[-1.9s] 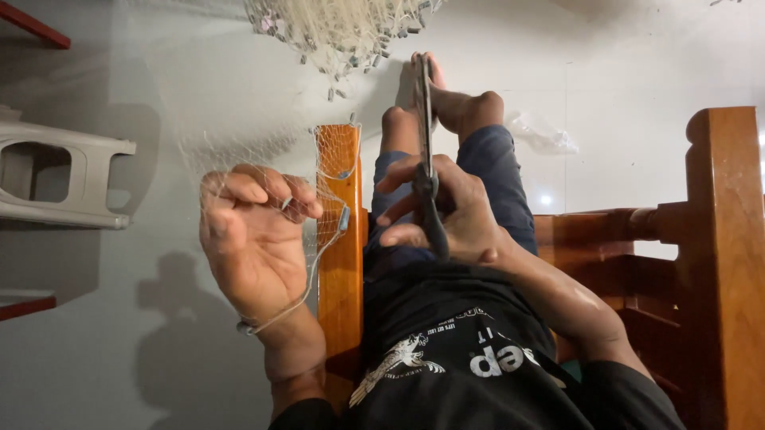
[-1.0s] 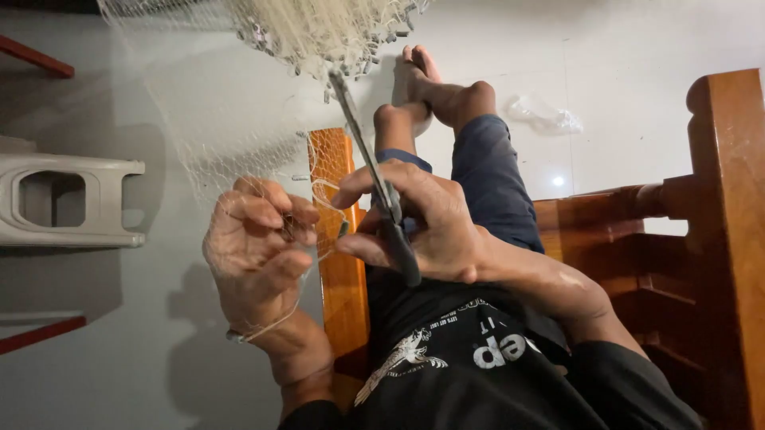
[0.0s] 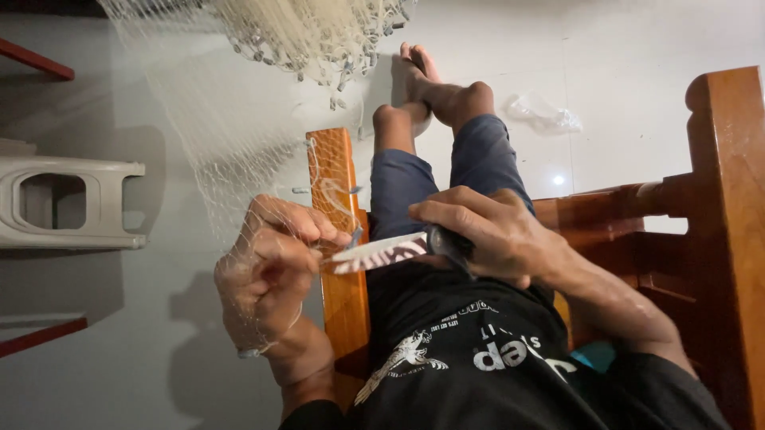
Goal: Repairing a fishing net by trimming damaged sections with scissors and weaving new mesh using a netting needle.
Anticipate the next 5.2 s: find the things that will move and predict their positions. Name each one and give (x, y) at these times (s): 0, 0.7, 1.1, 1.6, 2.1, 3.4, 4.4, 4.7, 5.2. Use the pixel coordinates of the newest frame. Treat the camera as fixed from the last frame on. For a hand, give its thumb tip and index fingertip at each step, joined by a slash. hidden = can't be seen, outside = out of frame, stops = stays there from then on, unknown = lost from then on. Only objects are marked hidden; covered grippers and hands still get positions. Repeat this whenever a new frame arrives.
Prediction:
black-handled scissors with striped blades: (435, 241) (436, 224) (430, 215) (424, 204) (424, 197) (409, 285) (394, 273) (390, 274) (403, 286)
left hand: (307, 263)/(317, 270) (292, 260)/(307, 263) (299, 260)/(304, 252) (301, 256)/(310, 242) (298, 252)/(307, 230) (309, 249)/(316, 231) (316, 248)/(323, 231) (314, 242)/(325, 231) (309, 239)/(321, 228)
right hand: (416, 255)/(418, 209) (477, 191)/(433, 183) (472, 180)/(429, 169) (465, 164)/(422, 154) (462, 161)/(421, 150) (464, 350)/(386, 308) (440, 338)/(363, 294) (431, 339)/(360, 296) (438, 352)/(371, 303)

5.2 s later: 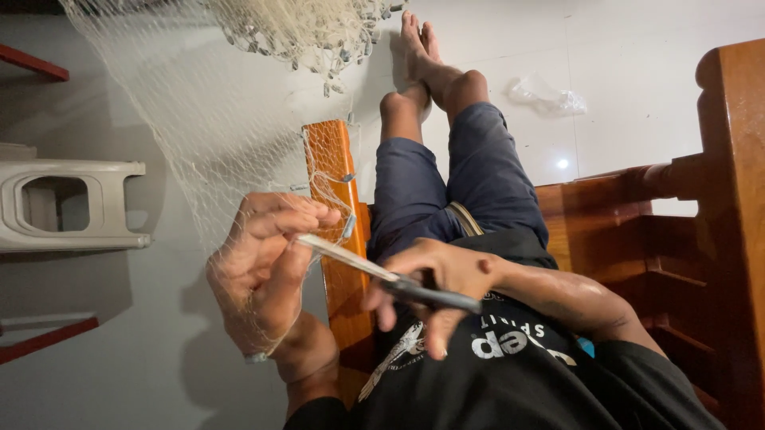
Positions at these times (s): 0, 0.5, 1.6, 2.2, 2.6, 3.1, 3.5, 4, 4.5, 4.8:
black-handled scissors with striped blades: (403, 285) (426, 230) (423, 183) (430, 171) (429, 163) (429, 276) (411, 276) (404, 266) (424, 241) (415, 282)
white fishing net with sinkers: (257, 161) (246, 162) (243, 168) (250, 167) (253, 168) (247, 167) (245, 167) (253, 168) (245, 170) (252, 170)
left hand: (302, 242)/(314, 230) (285, 253)/(294, 238) (290, 249)/(303, 234) (294, 235)/(311, 222) (298, 237)/(308, 218) (289, 252)/(294, 226) (304, 247)/(306, 222) (311, 249)/(318, 223) (200, 272)/(272, 234) (184, 268)/(309, 251)
right hand: (440, 354)/(370, 304) (415, 258)/(414, 193) (485, 103)/(408, 127) (510, 91)/(418, 120) (482, 82)/(429, 108) (468, 350)/(398, 291) (459, 347)/(381, 293) (451, 337)/(375, 280) (437, 322)/(389, 244) (439, 361)/(381, 291)

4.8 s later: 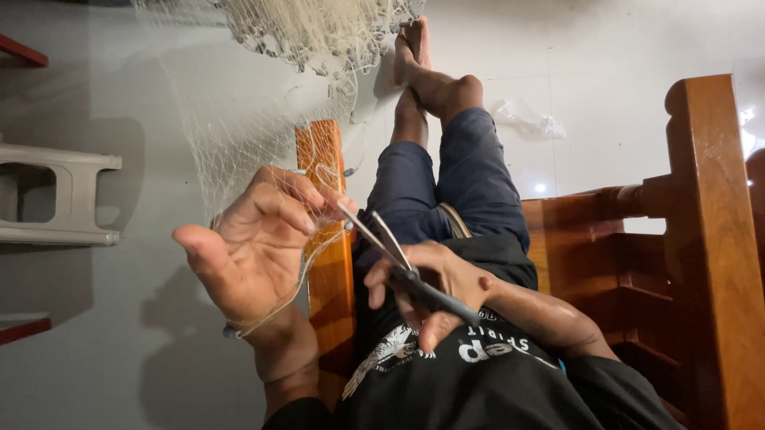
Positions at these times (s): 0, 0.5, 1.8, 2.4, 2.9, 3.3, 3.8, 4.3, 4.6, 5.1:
black-handled scissors with striped blades: (406, 275) (427, 266) (433, 293) (425, 292) (414, 291) (407, 293) (426, 294) (445, 236) (451, 226) (466, 197)
white fishing net with sinkers: (257, 143) (273, 139) (324, 123) (316, 125) (314, 128) (311, 130) (287, 137) (284, 140) stops
left hand: (180, 236)/(307, 231) (202, 251)/(332, 235) (257, 256)/(368, 227) (237, 250)/(364, 232) (235, 263)/(360, 233) (238, 269)/(358, 229) (193, 251)/(338, 243) (201, 295)/(339, 254) (202, 292)/(336, 249) (187, 270)/(329, 242)
right hand: (428, 352)/(371, 282) (447, 344)/(390, 273) (471, 358)/(403, 310) (456, 359)/(393, 306) (440, 361)/(385, 306) (427, 361)/(381, 309) (413, 330)/(404, 266) (442, 237)/(435, 197) (460, 199)/(438, 183) (468, 193)/(453, 159)

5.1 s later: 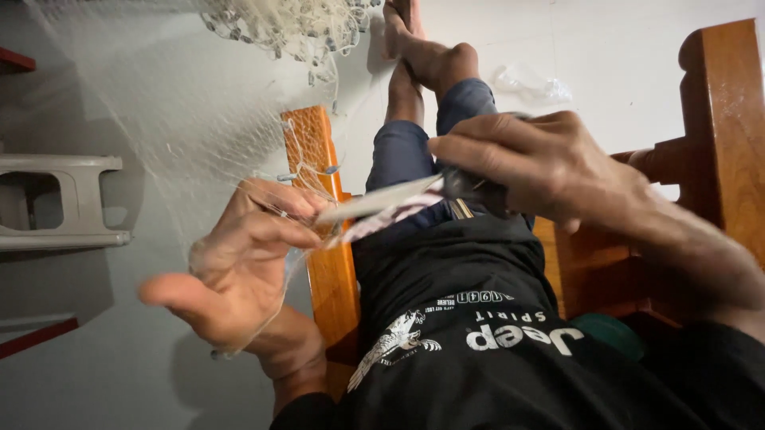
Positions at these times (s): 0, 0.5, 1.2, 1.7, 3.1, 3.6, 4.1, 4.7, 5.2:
black-handled scissors with striped blades: (457, 182) (429, 163) (464, 117) (442, 127) (426, 131) (387, 236) (362, 244) (377, 245) (374, 235)
white fishing net with sinkers: (239, 143) (244, 139) (286, 142) (279, 154) (272, 173) (181, 193) (160, 214) (166, 217) (168, 212)
left hand: (146, 294)/(307, 246) (192, 220)/(293, 246) (315, 270)/(298, 233) (276, 264)/(238, 258) (258, 283)/(253, 277) (190, 304)/(199, 309) (195, 313)/(199, 312) (218, 301)/(216, 308) (218, 291)/(223, 294)
right hand: (460, 176)/(439, 142) (406, 243)/(402, 169) (423, 183)/(427, 125) (412, 198)/(405, 149) (378, 201)/(395, 152) (387, 249)/(355, 196) (368, 262)/(329, 201) (438, 187)/(348, 200) (448, 163)/(347, 180)

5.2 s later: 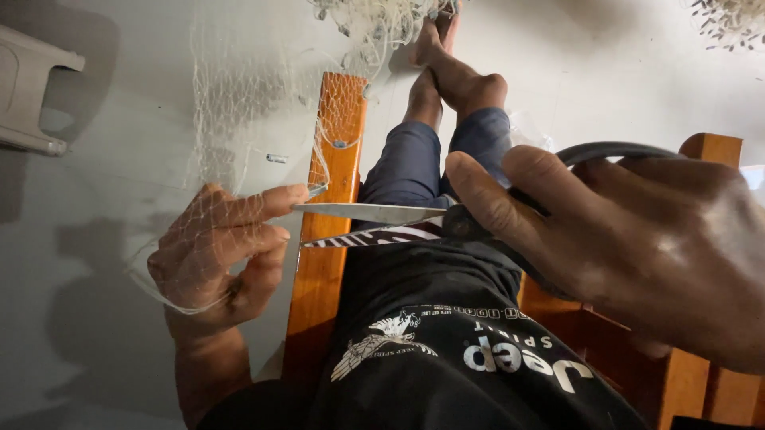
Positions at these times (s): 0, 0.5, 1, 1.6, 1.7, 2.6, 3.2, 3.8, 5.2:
black-handled scissors with striped blades: (463, 223) (463, 228) (452, 215) (469, 212) (466, 211) (445, 101) (463, 128) (424, 222) (424, 187)
white fishing net with sinkers: (249, 131) (251, 133) (236, 131) (209, 130) (205, 128) (280, 126) (269, 132) (262, 133) (260, 133)
left hand: (272, 234)/(277, 239) (269, 230)/(283, 232) (270, 239)/(276, 242) (238, 256)/(249, 260) (236, 256)/(244, 259) (301, 219)/(299, 209) (255, 213)/(252, 212) (268, 243)/(264, 248) (271, 240)/(282, 227)
right hand: (562, 177)/(464, 161) (626, 239)/(471, 165) (548, 202)/(444, 153) (536, 179)/(455, 162) (518, 180)/(453, 160) (353, 191)/(394, 116) (375, 213)/(413, 135) (444, 191)/(417, 176) (466, 134)/(420, 139)

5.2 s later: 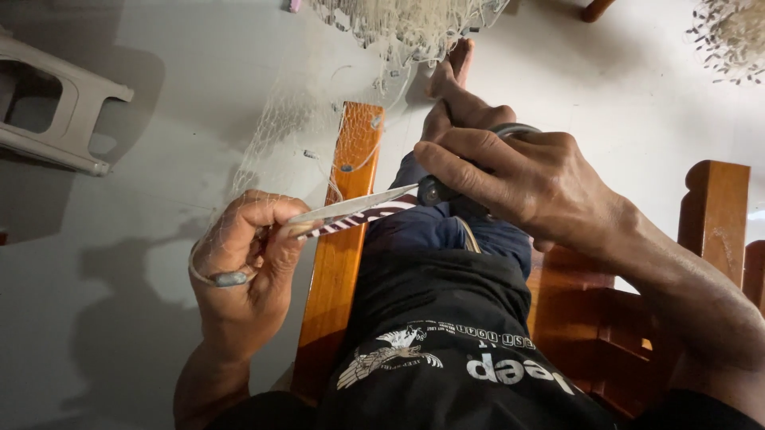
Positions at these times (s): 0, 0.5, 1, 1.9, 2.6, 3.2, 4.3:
black-handled scissors with striped blades: (433, 191) (435, 184) (473, 161) (652, 196) (736, 236) (579, 165) (482, 229)
white fishing net with sinkers: (293, 137) (290, 132) (326, 133) (530, 140) (595, 129) (489, 122) (404, 105)
left hand: (297, 228)/(306, 220) (299, 218)/(303, 216) (314, 217)/(316, 203) (485, 200)/(478, 200) (564, 191)/(556, 194) (460, 188)/(443, 182) (380, 193)/(360, 196)
right hand: (471, 146)/(428, 145) (473, 147)/(431, 137) (417, 227)/(439, 165) (553, 212)/(598, 185) (643, 229)/(677, 211) (512, 174)/(544, 162) (472, 253)/(472, 207)

